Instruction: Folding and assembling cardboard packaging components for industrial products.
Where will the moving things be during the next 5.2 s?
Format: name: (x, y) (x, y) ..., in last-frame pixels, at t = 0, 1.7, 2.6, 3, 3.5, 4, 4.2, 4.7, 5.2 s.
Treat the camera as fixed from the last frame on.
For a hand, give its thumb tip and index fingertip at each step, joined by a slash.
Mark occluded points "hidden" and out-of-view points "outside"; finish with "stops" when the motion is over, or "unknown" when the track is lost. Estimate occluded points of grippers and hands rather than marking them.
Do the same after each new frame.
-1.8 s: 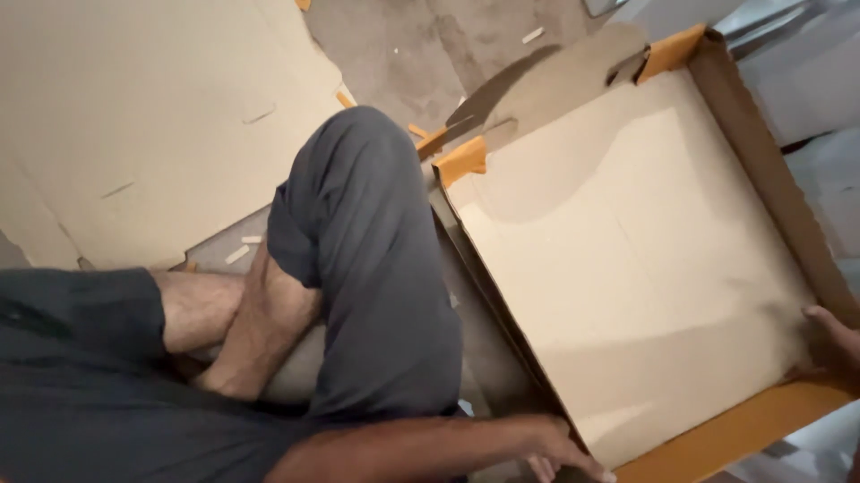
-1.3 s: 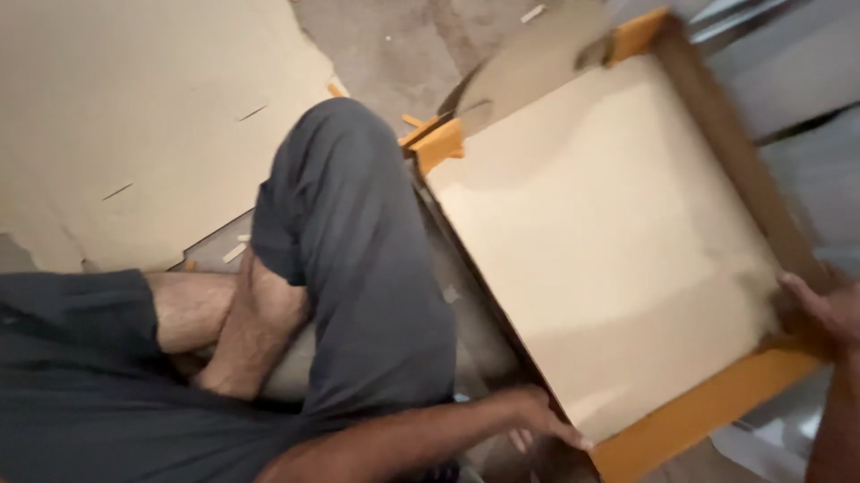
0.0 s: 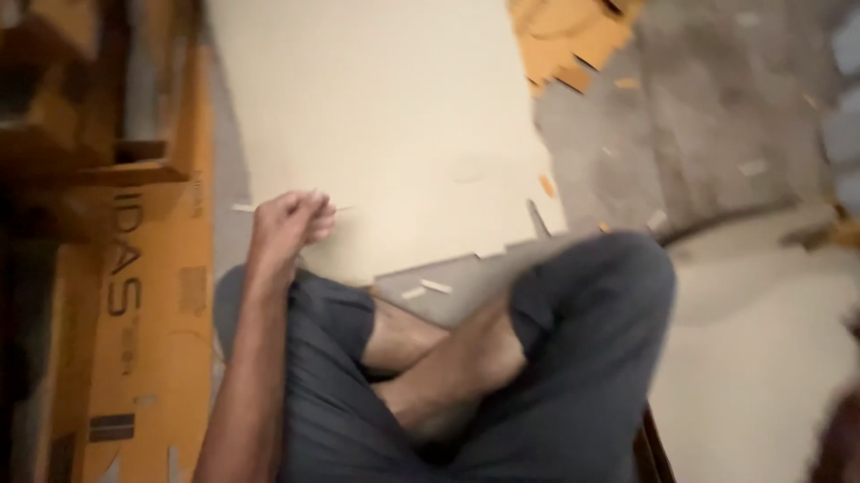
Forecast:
flat die-cut cardboard blank with cream inside: (383, 101) (427, 206) (430, 135) (429, 99) (483, 195) (447, 168) (409, 118) (411, 87) (401, 101)
right hand: (803, 277)/(784, 271) (419, 113)/(441, 70) (432, 96)/(467, 63) (426, 110)/(461, 75) (432, 83)/(461, 60) (419, 74)/(455, 42) (404, 112)/(441, 72) (412, 252)/(418, 190) (404, 238)/(391, 212)

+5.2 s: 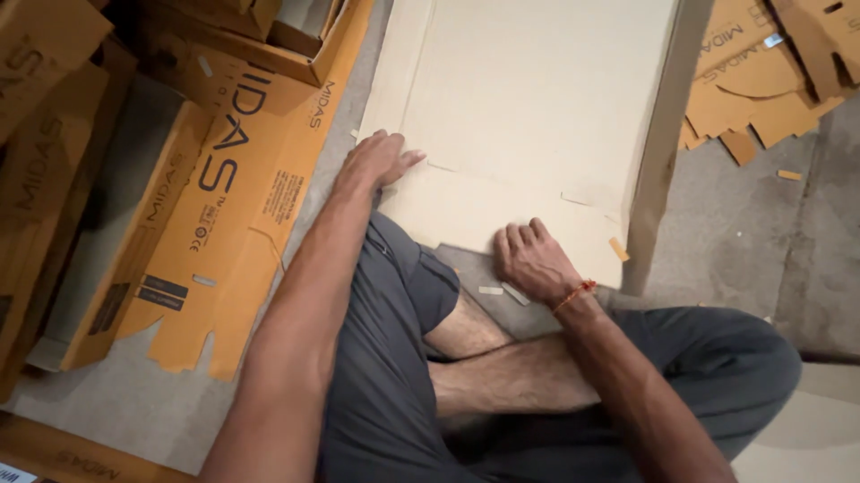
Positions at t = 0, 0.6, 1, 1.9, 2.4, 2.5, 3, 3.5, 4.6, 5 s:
flat die-cut cardboard blank with cream inside: (531, 81) (546, 48) (535, 64) (538, 67) (554, 37) (554, 52) (533, 76) (507, 98) (551, 70) (569, 46)
left hand: (422, 156)/(398, 149) (472, 133)/(467, 96) (490, 161)/(486, 124) (478, 132)/(456, 93) (516, 140)/(516, 94) (503, 154)/(502, 153) (476, 182)/(474, 155) (499, 171)/(479, 124) (446, 146)/(424, 137) (402, 142)/(382, 133)
right hand: (506, 256)/(507, 225) (552, 131)/(568, 89) (499, 170)/(525, 135) (529, 148)/(565, 115) (586, 165)/(598, 134) (590, 192)/(591, 181) (565, 202)/(585, 168) (510, 182)/(555, 142) (657, 207)/(677, 222) (656, 208)/(685, 215)

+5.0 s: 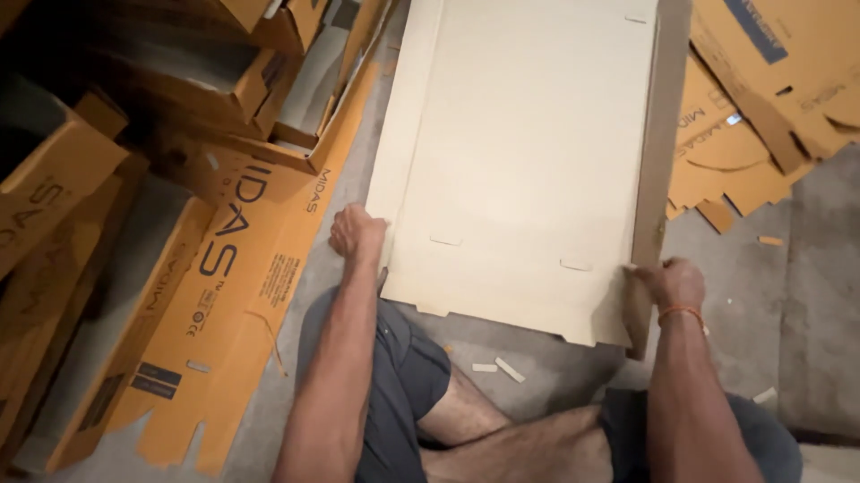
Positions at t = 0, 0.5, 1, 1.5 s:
flat die-cut cardboard blank with cream inside: (531, 134) (512, 130) (495, 126) (503, 125)
left hand: (385, 221)/(367, 214) (387, 190)/(394, 184) (333, 229)/(359, 215) (348, 213)/(357, 205)
right hand: (632, 272)/(662, 278) (602, 260)/(617, 220) (589, 273)/(596, 269) (567, 288)/(601, 262)

